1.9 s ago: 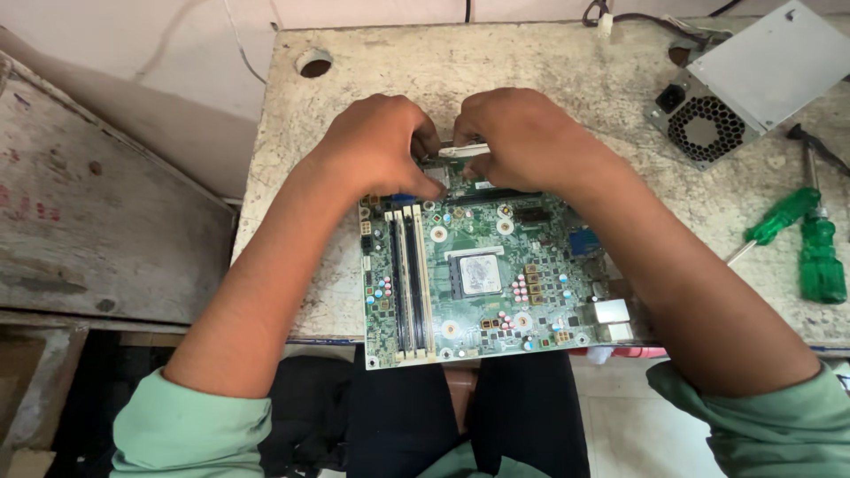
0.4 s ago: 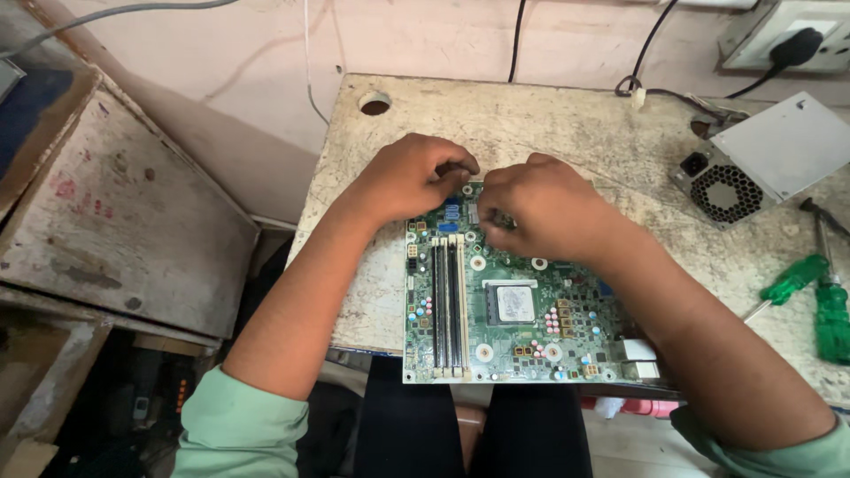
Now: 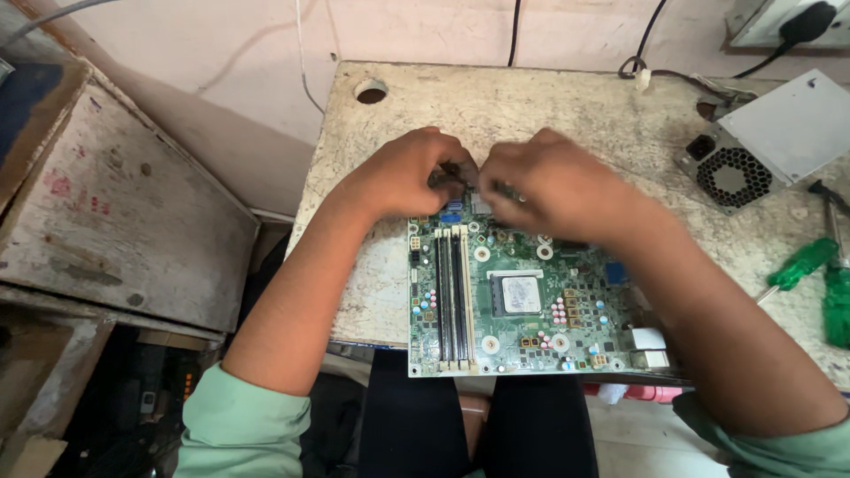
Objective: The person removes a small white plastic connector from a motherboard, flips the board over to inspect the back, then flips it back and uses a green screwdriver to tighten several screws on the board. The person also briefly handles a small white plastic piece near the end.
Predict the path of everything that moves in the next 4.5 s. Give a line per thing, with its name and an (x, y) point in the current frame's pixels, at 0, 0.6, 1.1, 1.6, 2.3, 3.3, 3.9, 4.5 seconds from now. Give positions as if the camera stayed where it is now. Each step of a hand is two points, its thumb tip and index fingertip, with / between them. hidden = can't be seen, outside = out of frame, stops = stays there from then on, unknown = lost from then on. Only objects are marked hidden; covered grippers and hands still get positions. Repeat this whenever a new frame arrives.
green motherboard: (530, 268) (530, 268) (530, 268) (530, 268) (530, 268) (530, 268) (530, 268) (522, 290)
left hand: (452, 196)/(471, 179) (464, 198)/(480, 170) (466, 201)/(478, 175) (462, 204)/(474, 182) (480, 216)/(489, 163) (475, 238)/(475, 192) (472, 229)/(464, 204) (486, 183)/(464, 192)
right hand: (491, 207)/(494, 197) (501, 206)/(488, 203) (495, 222)/(507, 206) (495, 217)/(498, 208) (506, 213)/(498, 185) (514, 217)/(508, 207) (497, 218)/(484, 185) (474, 213)/(472, 190)

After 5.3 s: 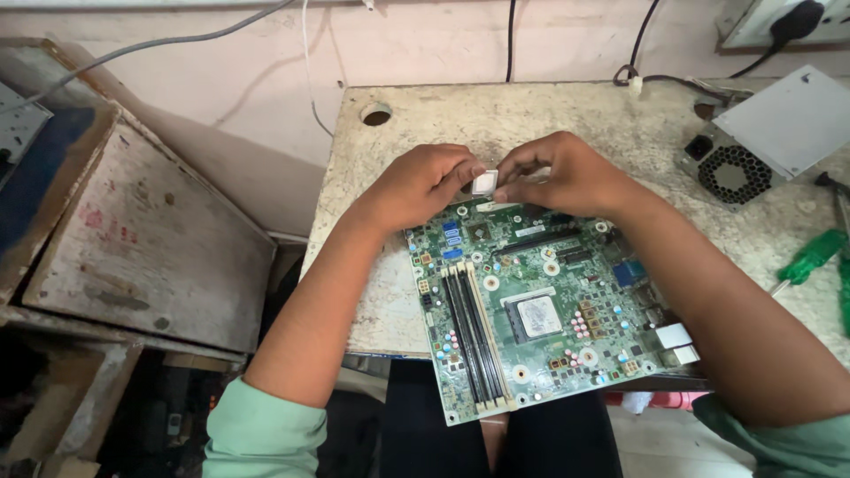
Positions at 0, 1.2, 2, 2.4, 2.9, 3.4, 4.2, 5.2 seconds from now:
small silver-white square heatsink: (485, 182) (495, 183) (500, 176) (525, 134) (522, 140) (519, 152) (495, 215) (500, 225)
left hand: (491, 167)/(480, 178) (491, 192)/(465, 201) (499, 191)/(474, 201) (485, 241)/(493, 159) (484, 246)/(490, 161) (485, 246)/(500, 160) (461, 196)/(456, 147) (460, 189)/(462, 164)
right hand: (484, 200)/(483, 189) (496, 201)/(495, 189) (498, 206)/(481, 152) (511, 143)/(519, 102) (514, 151)/(522, 109) (517, 160)/(520, 124) (502, 224)/(490, 197) (511, 219)/(490, 197)

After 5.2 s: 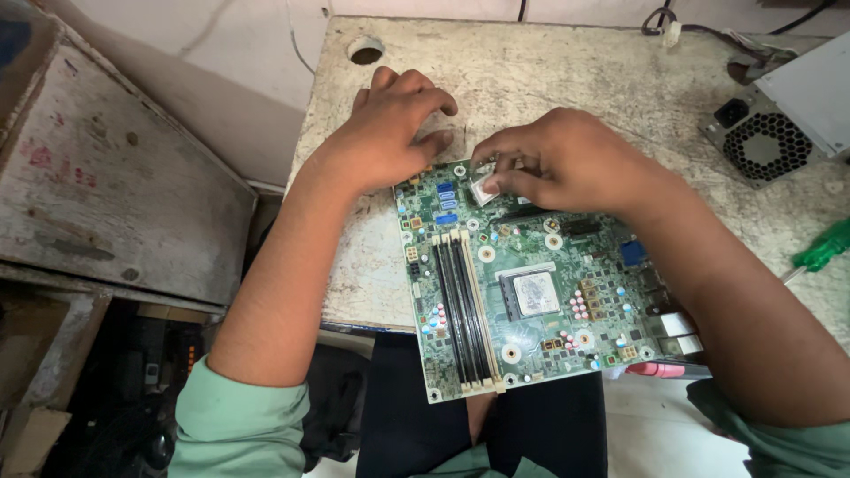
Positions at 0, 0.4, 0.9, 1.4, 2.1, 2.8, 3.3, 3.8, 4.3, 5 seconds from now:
small silver-white square heatsink: (485, 189) (482, 185) (486, 187) (484, 185) (487, 177) (484, 187) (490, 185) (491, 188) (488, 187) (508, 128)
left hand: (442, 144)/(447, 114) (442, 142)/(447, 114) (440, 139)/(450, 115) (439, 139)/(450, 116) (448, 140)/(451, 110) (456, 143)/(453, 110) (453, 142)/(450, 110) (454, 143)/(450, 110) (452, 148)/(452, 111) (455, 193)/(436, 157)
right hand: (497, 185)/(476, 157) (496, 184)/(475, 151) (495, 191)/(482, 167) (497, 186)/(477, 161) (495, 188)/(479, 157) (491, 206)/(481, 171) (497, 204)/(488, 165) (501, 209)/(487, 169) (500, 206)/(485, 166) (511, 139)/(507, 113)

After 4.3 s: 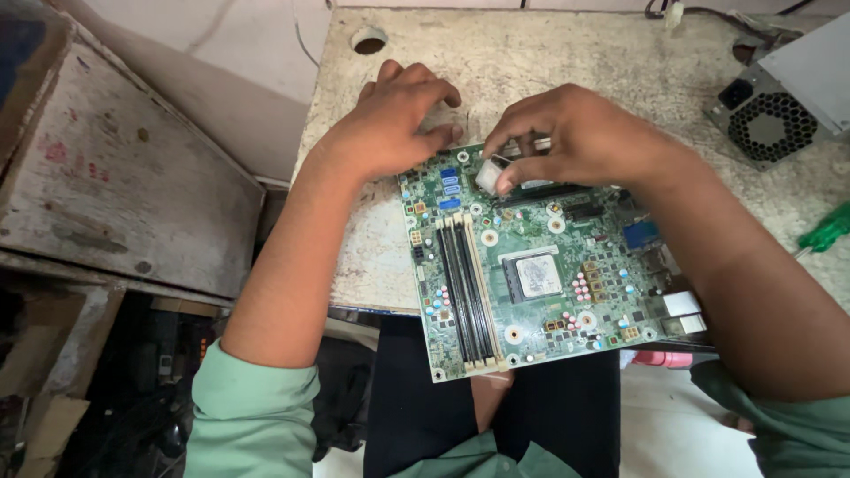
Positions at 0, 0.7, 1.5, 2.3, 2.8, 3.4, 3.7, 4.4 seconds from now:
green motherboard: (545, 248) (543, 245) (547, 226) (541, 218) (537, 219) (541, 227) (532, 227) (531, 227)
small silver-white square heatsink: (490, 175) (509, 117) (570, 38) (616, 6) outside (665, 4) (651, 6) (639, 7)
left hand: (454, 138)/(454, 102) (458, 183)/(439, 147) (466, 144)/(463, 101) (404, 136)/(440, 102) (399, 137)/(455, 105) (425, 131)/(482, 96) (425, 122)/(461, 110) (420, 123)/(453, 113)
right hand: (501, 194)/(487, 155) (512, 127)/(508, 102) (599, 61)/(562, 55) outside/(622, 16) (654, 7)/(622, 25) (662, 16)/(629, 31) (641, 20)/(617, 32) (623, 21)/(602, 34)

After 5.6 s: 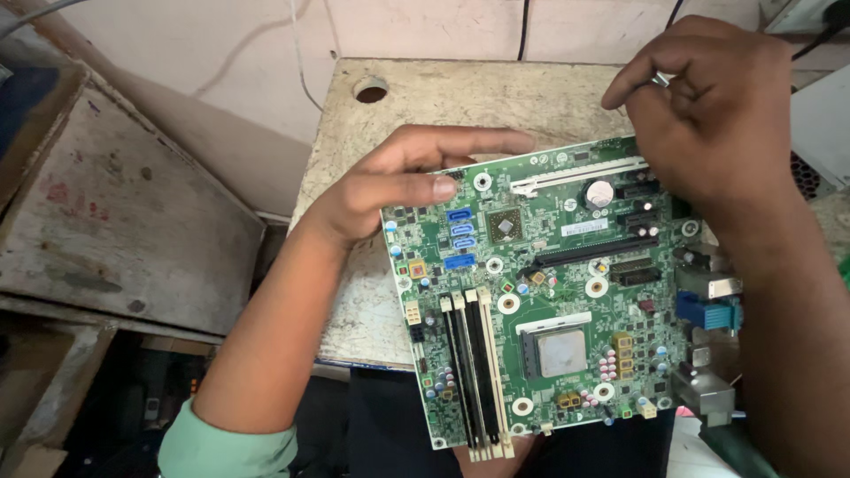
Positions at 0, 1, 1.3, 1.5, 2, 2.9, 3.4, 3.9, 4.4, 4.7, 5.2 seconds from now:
green motherboard: (563, 301) (560, 306) (560, 305) (570, 309) (619, 293) (604, 108) (614, 131) (611, 118) (564, 100) (556, 98) (575, 93)
small silver-white square heatsink: (661, 80) (605, 127) hidden hidden hidden hidden hidden hidden hidden hidden hidden
left hand: (445, 201)/(527, 146) (440, 170)/(514, 157) (362, 158)/(505, 141) (443, 261)/(502, 122) (494, 168)/(477, 132) (455, 106)/(437, 20) (506, 146)/(432, 13) (494, 137)/(409, 11) (455, 118)/(399, 16) (456, 122)/(398, 8) (492, 127)/(419, 4)
right hand: (641, 82)/(623, 98) (616, 110)/(596, 119) (569, 122)/(549, 130) (544, 135)/(528, 138) (555, 117)/(543, 119) (592, 119)/(578, 112) (605, 111)/(589, 104) (609, 87)/(590, 83) (644, 48)/(615, 44) (654, 38)/(627, 32) (676, 26)/(648, 19)

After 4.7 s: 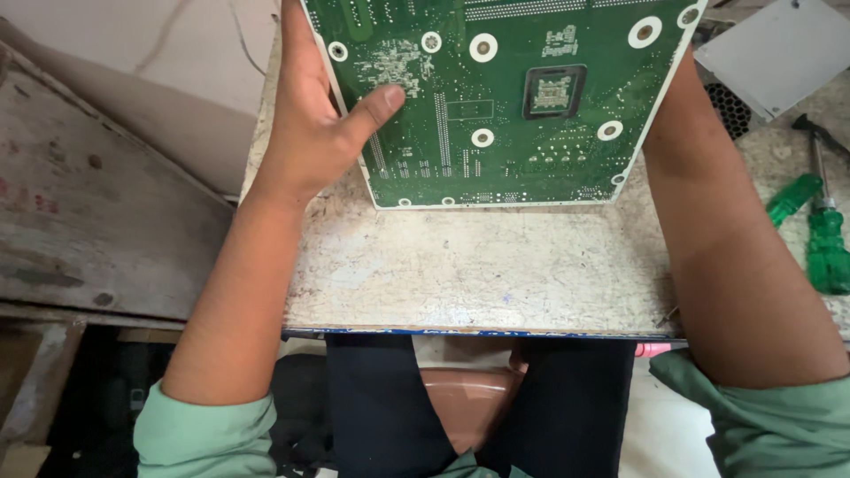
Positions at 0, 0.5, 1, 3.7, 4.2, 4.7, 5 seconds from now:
green motherboard: (499, 56) (517, 50) (528, 48) (510, 79) (498, 65) (500, 70) (507, 69)
left hand: (405, 87)/outside (439, 89)/outside (430, 80)/outside (397, 98)/(338, 24) (389, 60)/outside (421, 77)/outside (417, 59)/(402, 18)

